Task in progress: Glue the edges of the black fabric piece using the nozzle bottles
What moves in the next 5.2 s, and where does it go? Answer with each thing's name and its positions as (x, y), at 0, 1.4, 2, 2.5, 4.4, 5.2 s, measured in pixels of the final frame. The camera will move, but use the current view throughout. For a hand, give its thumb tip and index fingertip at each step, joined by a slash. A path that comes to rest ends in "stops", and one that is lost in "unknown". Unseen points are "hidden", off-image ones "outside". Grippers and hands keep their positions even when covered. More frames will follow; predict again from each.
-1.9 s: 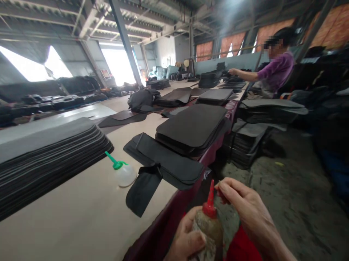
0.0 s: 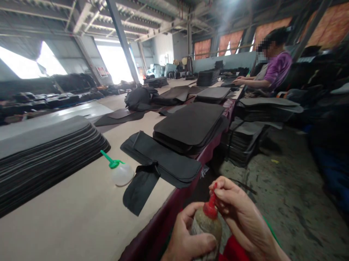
glue bottle with red nozzle: (207, 230) (205, 225) (203, 222) (205, 224) hidden (209, 226)
left hand: (215, 244)/(212, 212) (213, 237)/(210, 206) (214, 236)/(208, 203) (215, 239)/(208, 204) unknown
right hand: (214, 193)/(216, 191) (211, 188)/(208, 186) (213, 188)/(209, 181) (215, 189)/(214, 198) (214, 191)/(212, 195) (220, 192)/(220, 203)

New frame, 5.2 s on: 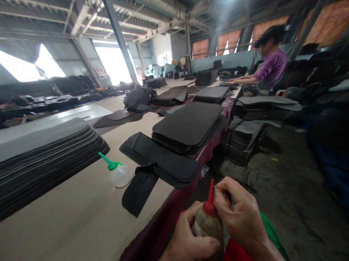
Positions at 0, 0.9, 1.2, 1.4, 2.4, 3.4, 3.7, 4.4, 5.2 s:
glue bottle with red nozzle: (208, 226) (211, 225) (210, 223) (208, 223) outside (204, 248) (207, 242) (209, 233) (213, 228)
left hand: (219, 249)/(220, 220) (218, 241)/(210, 205) (219, 238)/(209, 205) (218, 239)/(207, 204) outside/(208, 244) outside/(202, 227) outside/(207, 223) (213, 260)/(209, 214) (224, 252)/(217, 214)
right hand: (219, 191)/(219, 203) (221, 184)/(220, 185) (218, 190)/(213, 193) (219, 188)/(215, 186) (196, 189)/(194, 190) (227, 189)/(223, 194) (235, 185)/(238, 204) (224, 198)/(221, 185) (223, 199)/(225, 204)

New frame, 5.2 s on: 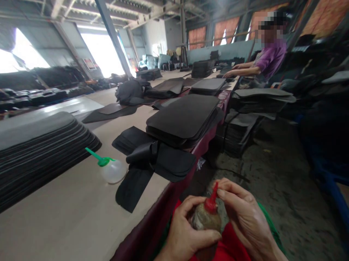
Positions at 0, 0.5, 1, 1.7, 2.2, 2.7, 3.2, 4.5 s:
glue bottle with red nozzle: (207, 220) (207, 223) (208, 221) (213, 220) (210, 222) (209, 222) (212, 214) (242, 182)
left hand: (218, 241)/(212, 206) (216, 242)/(208, 204) (217, 239)/(213, 205) (219, 237)/(214, 205) (216, 234)/(209, 201) (214, 237)/(209, 203) (222, 227)/(217, 197) (248, 183)/(229, 157)
right hand: (218, 191)/(220, 196) (216, 194)/(212, 195) (220, 188)/(220, 199) (222, 184)/(223, 192) (215, 186)/(211, 185) (210, 181)/(211, 187) (221, 179)/(224, 190) (296, 153)/(288, 173)

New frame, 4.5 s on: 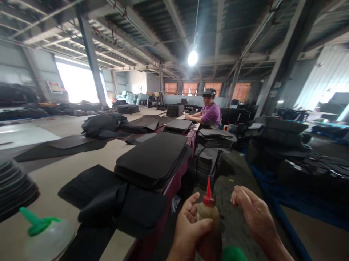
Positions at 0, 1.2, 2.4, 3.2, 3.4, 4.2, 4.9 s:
glue bottle with red nozzle: (208, 223) (191, 234) (186, 237) (199, 237) (201, 238) (200, 238) (197, 235)
left hand: (211, 222)/(198, 195) (186, 231)/(192, 214) (182, 234)/(187, 213) (211, 253)/(201, 218) (215, 252)/(203, 219) (212, 255)/(202, 220) (212, 259)/(191, 210)
right hand: (236, 187)/(237, 206) (214, 192)/(213, 194) (215, 184)/(212, 187) (205, 201)/(197, 202) (206, 204)/(200, 202) (207, 214)/(199, 201) (200, 208)/(199, 209)

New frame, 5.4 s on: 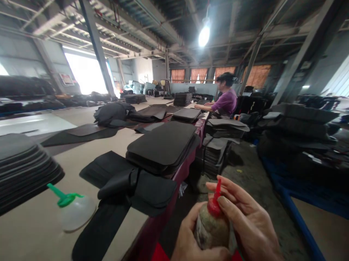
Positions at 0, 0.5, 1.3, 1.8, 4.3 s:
glue bottle with red nozzle: (212, 227) (211, 226) (211, 225) (215, 233) (209, 214)
left hand: (225, 258)/(218, 210) (223, 253)/(218, 207) (222, 240)/(212, 204) outside/(226, 221) (210, 238)/(213, 206)
right hand: (218, 196)/(215, 180) (228, 194)/(218, 189) (229, 195)/(225, 200) (231, 195)/(228, 199) (222, 176)/(224, 163)

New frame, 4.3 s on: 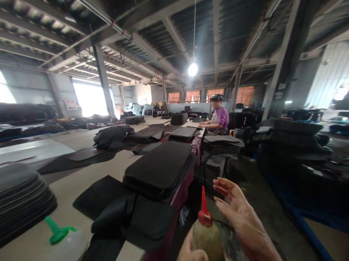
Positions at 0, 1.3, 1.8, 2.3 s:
glue bottle with red nozzle: (207, 240) (212, 256) (211, 255) (209, 248)
left hand: outside/(212, 231) outside/(216, 228) outside/(215, 240) unknown
right hand: (215, 196)/(218, 182) (211, 210)/(200, 213) (212, 203)/(202, 210) (209, 209)/(201, 202)

